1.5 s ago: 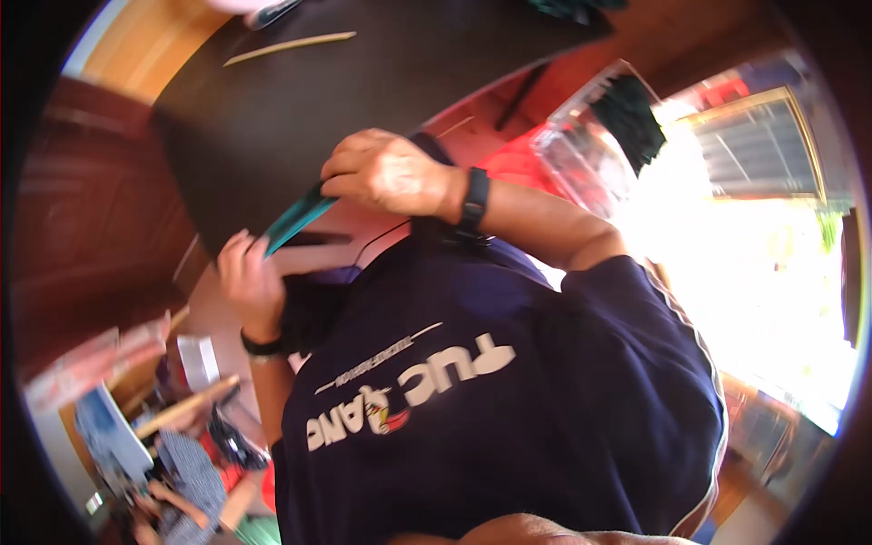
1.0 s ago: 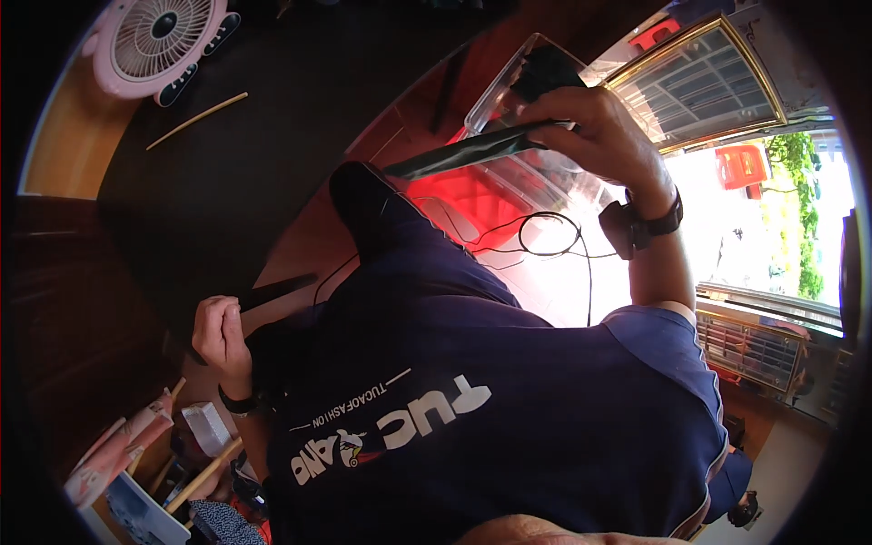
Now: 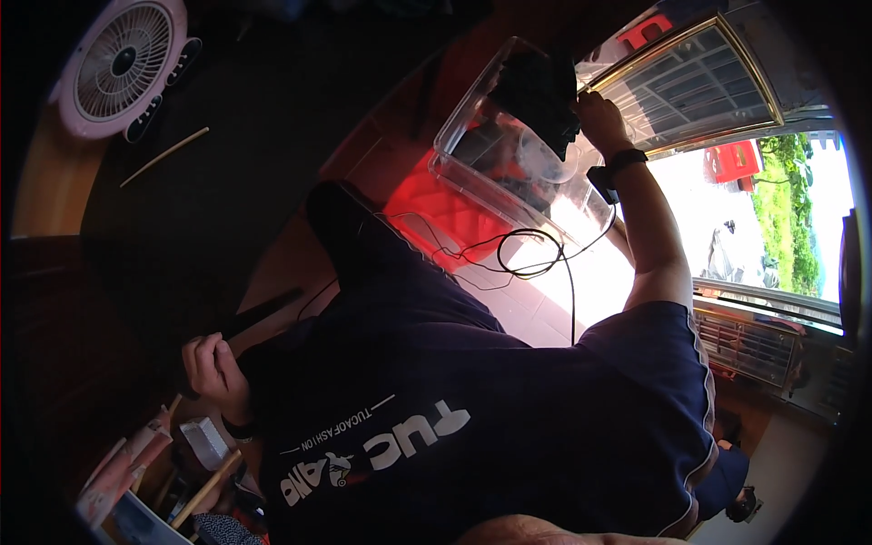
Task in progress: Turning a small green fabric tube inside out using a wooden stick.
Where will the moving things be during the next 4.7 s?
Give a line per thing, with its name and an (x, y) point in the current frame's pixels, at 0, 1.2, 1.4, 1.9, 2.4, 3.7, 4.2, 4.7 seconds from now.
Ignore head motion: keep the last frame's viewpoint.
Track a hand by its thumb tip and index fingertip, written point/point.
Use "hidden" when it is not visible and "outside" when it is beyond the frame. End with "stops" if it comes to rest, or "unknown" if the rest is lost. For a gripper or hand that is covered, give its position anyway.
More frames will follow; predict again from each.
green velvet fabric tube: (560, 84) (517, 102) hidden hidden hidden hidden hidden hidden
green velvet fabric tube: hidden hidden hidden hidden outside outside (127, 80) (126, 219)
left hand: (216, 344)/(217, 334) (229, 342)/(228, 336) (232, 345)/(232, 340) (211, 315)/(189, 301) (221, 319)/(194, 305) (218, 317)/(193, 302) (139, 292)/(106, 271) (118, 223)/(131, 223)
right hand: (578, 109)/(575, 107) (516, 87)/(513, 69) (528, 63)/(529, 58) outside outside unknown

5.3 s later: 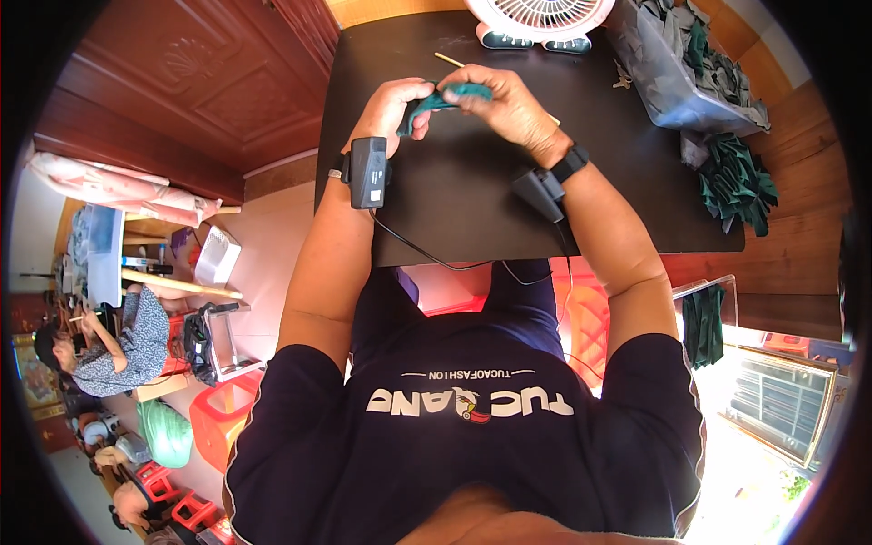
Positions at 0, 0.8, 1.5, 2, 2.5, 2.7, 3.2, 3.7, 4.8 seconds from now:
green velvet fabric tube: (439, 99) (434, 66) (402, 101) (448, 88) (368, 88) (352, 86) (352, 88) (349, 89) (402, 78)
thin wooden stick: (496, 87) (482, 58) (467, 30) (493, 48) (447, 61) (437, 85) (436, 91) (438, 87) (446, 84)
left hand: (429, 86)/(434, 96) (376, 70)/(378, 68) (371, 68)/(381, 61) (455, 96)/(463, 83) (343, 65)/(367, 59) (330, 66)/(351, 61) (331, 65)/(355, 61) (327, 66)/(348, 61) (353, 68)/(353, 42)
right hand: (450, 102)/(443, 92) (492, 58)/(484, 54) (482, 64)/(488, 60) (465, 65)/(467, 70) (472, 76)/(474, 76) (463, 95)/(467, 92) (461, 99)/(465, 95) (463, 98)/(467, 95) (458, 94)/(457, 92)

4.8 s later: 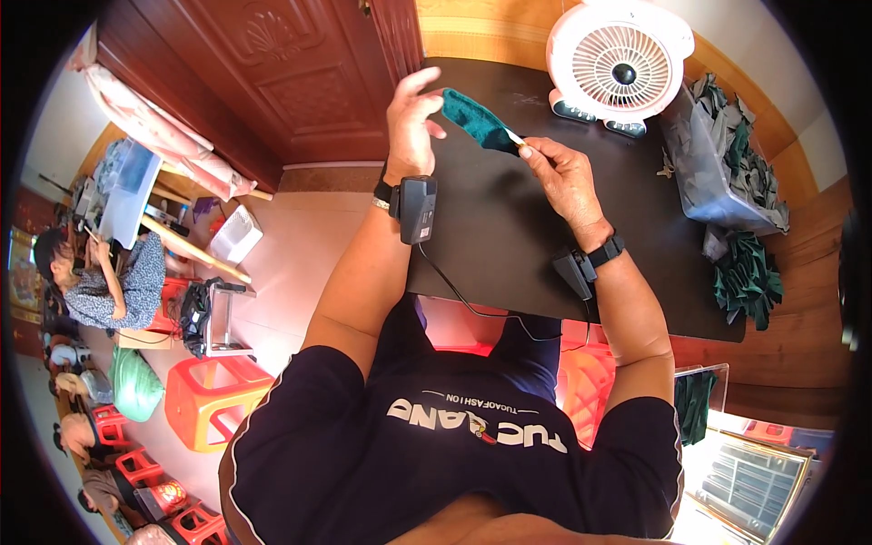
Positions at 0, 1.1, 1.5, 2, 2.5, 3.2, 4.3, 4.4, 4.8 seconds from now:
green velvet fabric tube: (480, 123) (484, 132) (479, 127) (490, 145) (477, 125) (480, 123) (493, 127) (495, 121) (495, 146)
thin wooden stick: (515, 138) (515, 140) (510, 143) (514, 151) (513, 142) (512, 142) (518, 142) (520, 139) (516, 156)
left hand: (438, 99)/(442, 74) (443, 104)/(464, 102) (441, 104)/(460, 105) (450, 109)/(467, 111) (436, 88)/(452, 96) (447, 101)/(460, 102) (420, 90)/(437, 98) (434, 90)/(456, 107) (425, 90)/(464, 72)
right hand: (524, 151)/(522, 148) (522, 152)/(522, 156) (519, 156)/(519, 168) (522, 152)/(519, 174) (523, 151)/(525, 168) (519, 151)/(523, 168) (524, 151)/(531, 161) (526, 147)/(532, 158) (527, 153)/(518, 180)

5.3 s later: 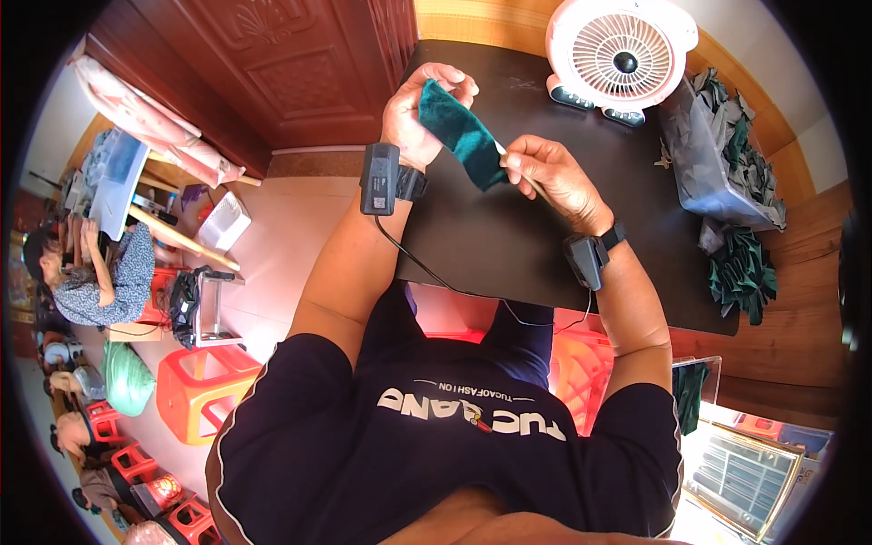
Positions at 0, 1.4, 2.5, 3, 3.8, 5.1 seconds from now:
green velvet fabric tube: (466, 136) (472, 135) (486, 111) (492, 118) (471, 134) (445, 124)
thin wooden stick: (501, 150) (496, 141) (515, 128) (516, 131) (497, 144) (492, 136)
left hand: (429, 79)/(450, 82) (424, 89)/(430, 81) (438, 88)/(443, 71) (430, 86)/(451, 62) (432, 82)/(453, 89) (427, 79)/(444, 79)
right hand: (509, 152)/(505, 167) (506, 157)/(511, 164) (518, 139)/(515, 147) (521, 138)/(511, 149) (505, 148)/(500, 172) (507, 148)/(512, 153)

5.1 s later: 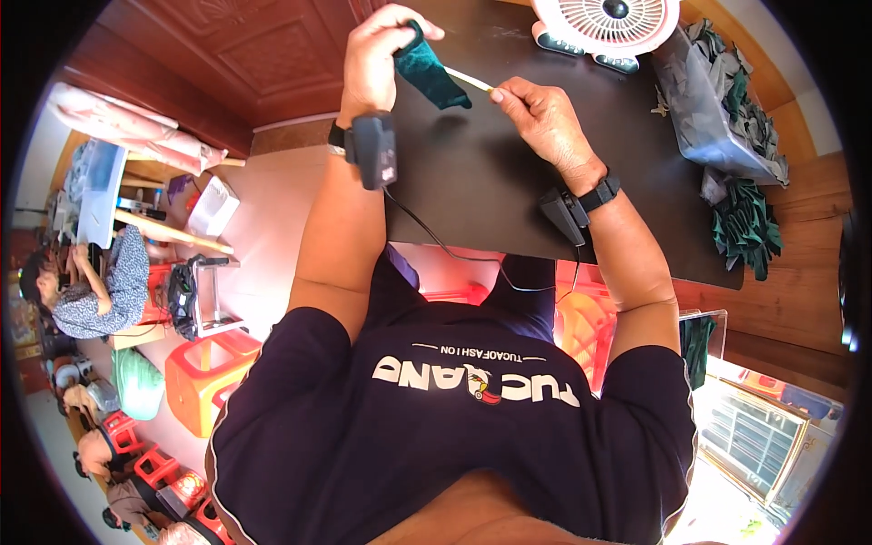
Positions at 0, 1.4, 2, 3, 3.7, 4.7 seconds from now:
green velvet fabric tube: (428, 74) (452, 50) (461, 61) (451, 44) (452, 45) (465, 56)
thin wooden stick: (480, 84) (496, 80) (493, 78) (490, 76) (495, 75) (497, 73)
left hand: (404, 29)/(422, 27) (415, 31)/(449, 19) (452, 46)/(472, 32) (454, 39)/(426, 2) (425, 24)/(448, 12) (415, 40)/(425, 30)

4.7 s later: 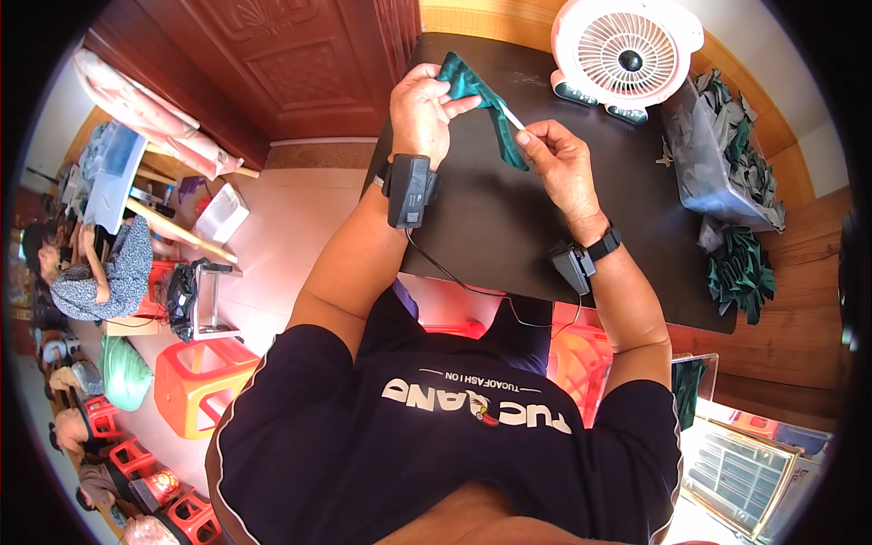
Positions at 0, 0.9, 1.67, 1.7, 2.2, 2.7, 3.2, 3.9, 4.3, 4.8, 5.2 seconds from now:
green velvet fabric tube: (486, 102) (487, 99) (487, 100) (489, 101) (490, 118) (494, 121) (489, 109) (494, 122) (488, 119) (491, 132) (486, 122)
thin wooden stick: (514, 120) (514, 120) (518, 121) (518, 122) (502, 130) (508, 135) (514, 125) (515, 135) (515, 130) (507, 143) (510, 132)
left hand: (442, 82)/(452, 72) (451, 82)/(470, 67) (444, 79)/(462, 61) (446, 80)/(464, 61) (450, 85)/(470, 74) (461, 92)/(476, 90) (447, 82)/(468, 75) (452, 95)/(468, 98) (439, 87)/(457, 86) (454, 100)/(468, 102) (445, 89)/(457, 91)
right hand: (520, 136)/(521, 141) (521, 138)/(523, 140) (523, 137)/(529, 139) (523, 137)/(528, 140) (510, 144)/(507, 160) (510, 144)/(513, 154) (519, 141)/(523, 141) (515, 149)/(521, 144) (517, 145)/(521, 142) (512, 149)/(508, 159) (512, 146)/(514, 146)

